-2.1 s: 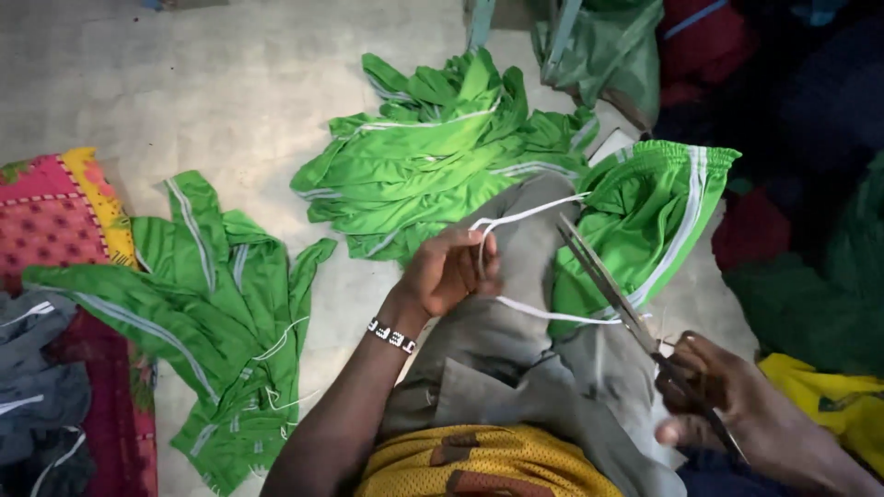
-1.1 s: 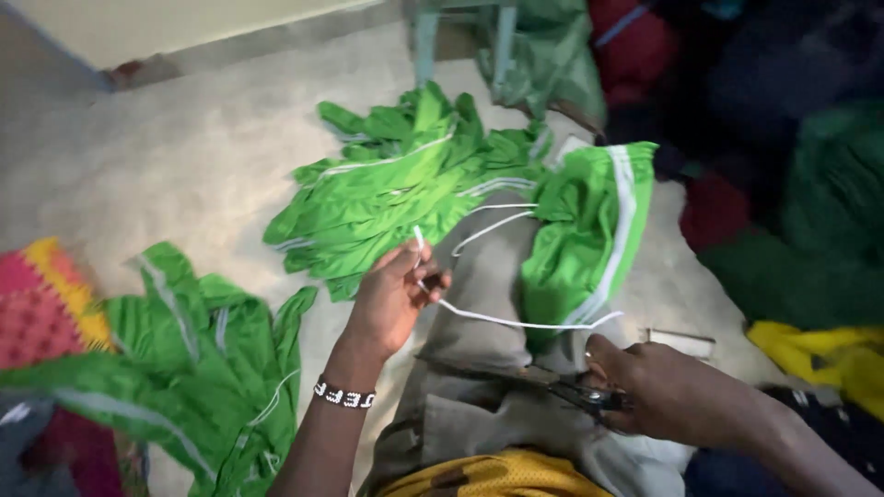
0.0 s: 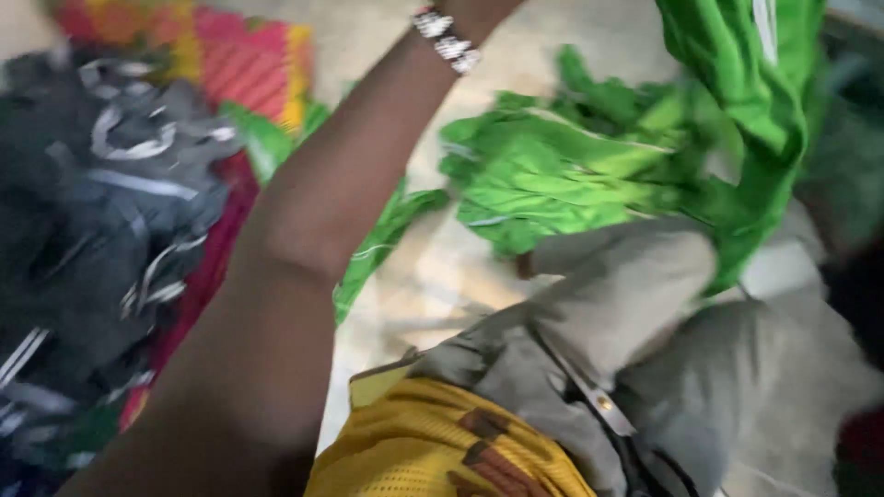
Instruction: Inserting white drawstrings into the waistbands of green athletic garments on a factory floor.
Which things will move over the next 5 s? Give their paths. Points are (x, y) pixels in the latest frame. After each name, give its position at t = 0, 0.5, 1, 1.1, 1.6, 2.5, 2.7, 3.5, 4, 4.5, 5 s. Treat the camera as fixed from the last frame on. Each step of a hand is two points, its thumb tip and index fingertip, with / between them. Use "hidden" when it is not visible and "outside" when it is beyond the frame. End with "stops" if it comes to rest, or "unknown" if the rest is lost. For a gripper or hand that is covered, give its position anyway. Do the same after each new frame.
green athletic pants with white stripes: (746, 110) (340, 193) (484, 208) stops
bent metal threading rod: hidden hidden hidden hidden hidden hidden outside (876, 433) (864, 413) (852, 393) (841, 374)
left hand: (540, 59)/(495, 12) (336, 256)/(315, 249) outside outside unknown

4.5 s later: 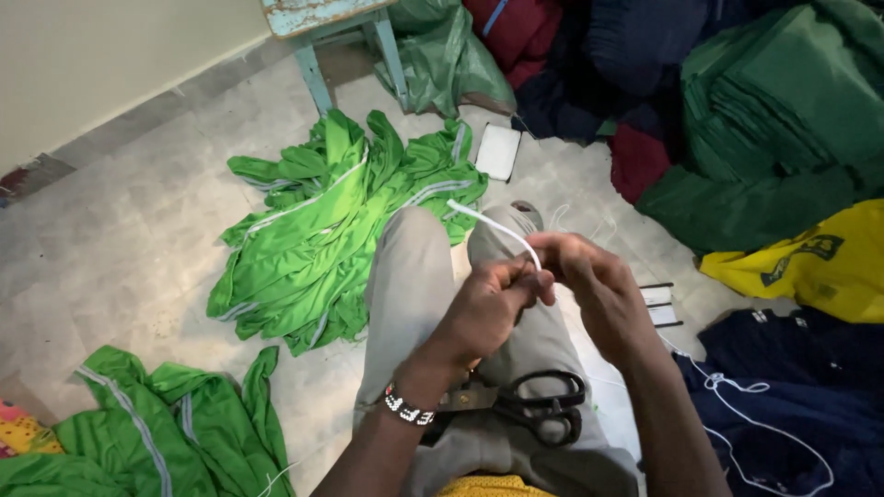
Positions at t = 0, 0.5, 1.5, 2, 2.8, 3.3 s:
bent metal threading rod: (501, 260) (486, 256) (495, 293) (496, 286) (497, 276) (483, 287)
long white drawstring cord: (716, 381) (707, 389) (701, 391) stops
left hand: (544, 269)/(541, 302) (501, 258)/(530, 251) (517, 260)/(523, 271) (512, 250)/(511, 274) (511, 272)/(511, 278) (504, 274)/(504, 274)
right hand: (551, 246)/(523, 250) (557, 226)/(556, 228) (505, 245)/(509, 235) (507, 249)/(507, 252) (512, 255)/(511, 247) (509, 262)/(506, 259)

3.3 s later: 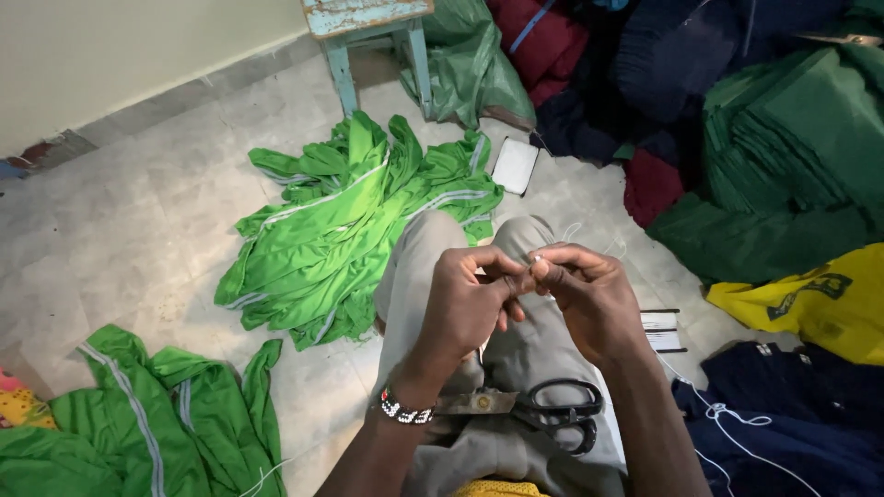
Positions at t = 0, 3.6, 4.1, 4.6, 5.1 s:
green athletic pants with white stripes: hidden (462, 207) (567, 265) (510, 265) (537, 283)
bent metal threading rod: (506, 290) hidden (695, 170) (600, 156) (684, 142)
long white drawstring cord: (716, 410) (653, 357) (663, 405) (640, 427) (621, 443)
left hand: (528, 278)/(528, 278) (436, 91)/(409, 106) (610, 208)/(598, 204) (497, 212)/(489, 193) (487, 263)/(492, 273)
right hand: (533, 266)/(530, 264) (723, 258)/(751, 216) (641, 205)/(667, 223) (556, 237)/(600, 243) (616, 197)/(655, 211)

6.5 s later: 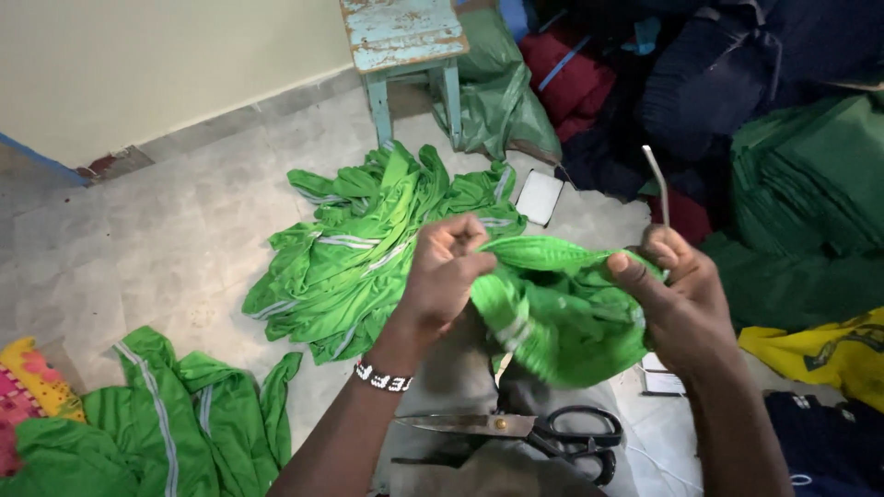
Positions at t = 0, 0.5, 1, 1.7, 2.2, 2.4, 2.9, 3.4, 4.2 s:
green athletic pants with white stripes: (566, 309) (593, 314) (549, 343) (532, 347) (554, 323) (532, 329) (527, 330) (534, 327) (553, 324)
bent metal threading rod: (664, 207) (712, 193) (581, 283) (584, 290) hidden hidden hidden hidden hidden
long white drawstring cord: (663, 467) (664, 464) (697, 423) (656, 468) (647, 461) (759, 459) (737, 456) (734, 456) (686, 458)
left hand: (491, 261)/(471, 259) (565, 313)/(587, 260) (540, 313)/(560, 278) (541, 299)/(561, 276) (518, 280)/(516, 269) (511, 295)/(529, 275) (517, 284)/(518, 271) (487, 293)/(515, 275) (573, 286)/(540, 290)
right hand: (619, 263)/(661, 271) (643, 240)/(688, 262) (608, 289)/(648, 334) (549, 292)/(565, 306) (614, 245)/(598, 259) (544, 295)/(551, 278) (557, 279)/(554, 292) (575, 285)/(575, 285) (613, 289)/(616, 318)

